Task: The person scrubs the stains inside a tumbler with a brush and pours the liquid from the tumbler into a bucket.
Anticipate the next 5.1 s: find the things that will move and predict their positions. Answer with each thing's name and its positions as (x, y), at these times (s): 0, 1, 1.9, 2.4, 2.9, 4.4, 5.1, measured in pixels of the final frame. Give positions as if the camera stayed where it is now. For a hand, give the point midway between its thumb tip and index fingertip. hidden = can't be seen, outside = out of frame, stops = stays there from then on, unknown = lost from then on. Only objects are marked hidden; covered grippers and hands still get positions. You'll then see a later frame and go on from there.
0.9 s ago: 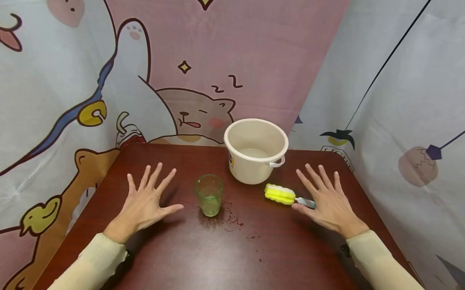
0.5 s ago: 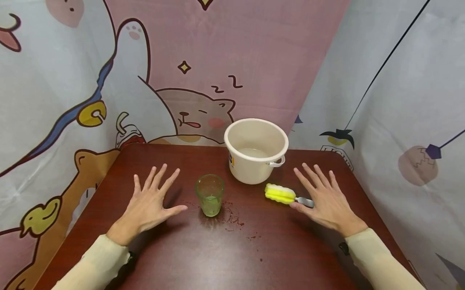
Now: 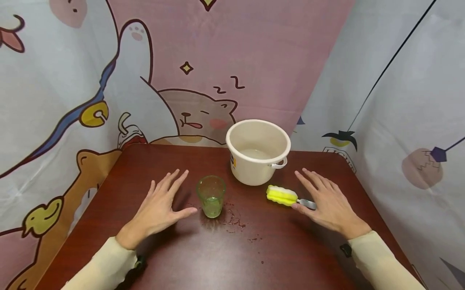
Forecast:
yellow sponge brush with blue handle: (291, 198) (291, 198) (291, 198) (292, 199) (291, 198) (276, 191) (262, 188)
left hand: (197, 191) (215, 194) (220, 198) stops
right hand: (300, 190) (311, 200) (311, 207) (313, 207) (313, 205) (299, 195) (285, 188)

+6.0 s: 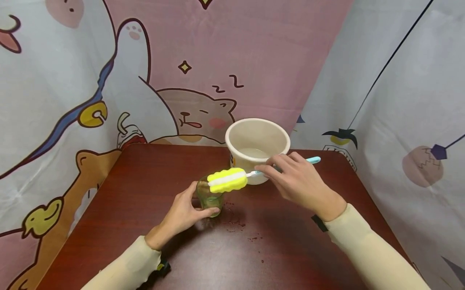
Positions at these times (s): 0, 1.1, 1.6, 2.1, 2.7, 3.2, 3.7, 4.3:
yellow sponge brush with blue handle: (240, 177) (217, 183) (213, 189) (212, 193) (213, 191) (213, 184) (212, 183) (216, 185)
right hand: (267, 171) (235, 164) (221, 174) (215, 181) (218, 179) (226, 167) (220, 166) (225, 167)

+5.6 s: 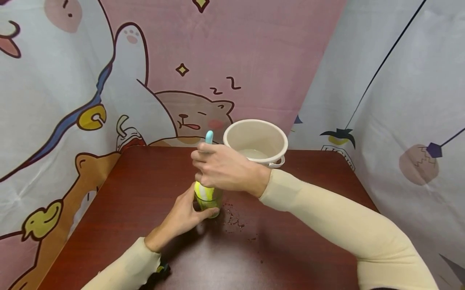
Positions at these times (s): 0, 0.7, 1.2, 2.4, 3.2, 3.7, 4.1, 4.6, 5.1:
yellow sponge brush with blue handle: (206, 189) (213, 183) (216, 185) (210, 182) (213, 184) (214, 183) (215, 183) (217, 187) (212, 187)
right hand: (210, 173) (227, 173) (233, 175) (229, 167) (220, 168) (226, 167) (226, 167) (231, 174) (226, 176)

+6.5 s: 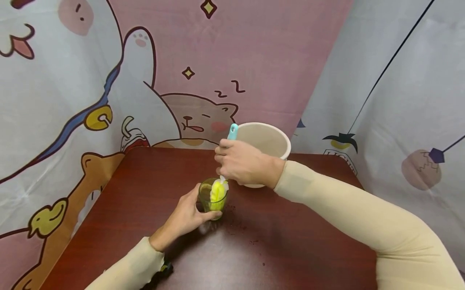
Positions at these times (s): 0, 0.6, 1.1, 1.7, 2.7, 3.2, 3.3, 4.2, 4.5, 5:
yellow sponge brush with blue handle: (220, 186) (216, 191) (215, 195) (217, 197) (221, 184) (216, 185) (215, 186) (222, 189) stops
right hand: (234, 171) (229, 178) (227, 183) (225, 185) (238, 172) (232, 172) (228, 172) (235, 177) (239, 181) (235, 180)

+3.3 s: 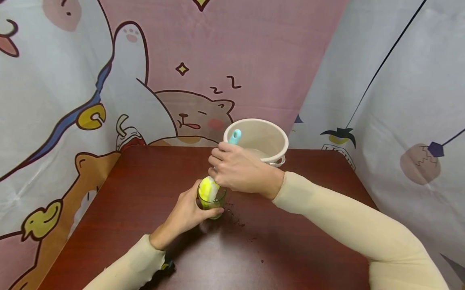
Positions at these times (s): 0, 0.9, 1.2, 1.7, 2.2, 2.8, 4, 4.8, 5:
right hand: (224, 171) (231, 175) (236, 179) (231, 178) (227, 172) (226, 173) (221, 177) (224, 170) (226, 172)

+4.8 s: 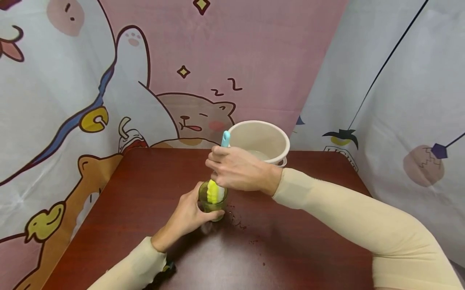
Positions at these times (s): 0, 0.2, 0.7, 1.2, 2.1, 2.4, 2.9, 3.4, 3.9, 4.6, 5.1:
right hand: (225, 172) (227, 173) (236, 176) (232, 179) (226, 174) (231, 175) (235, 176) (235, 179) (226, 183) (226, 175) (230, 175)

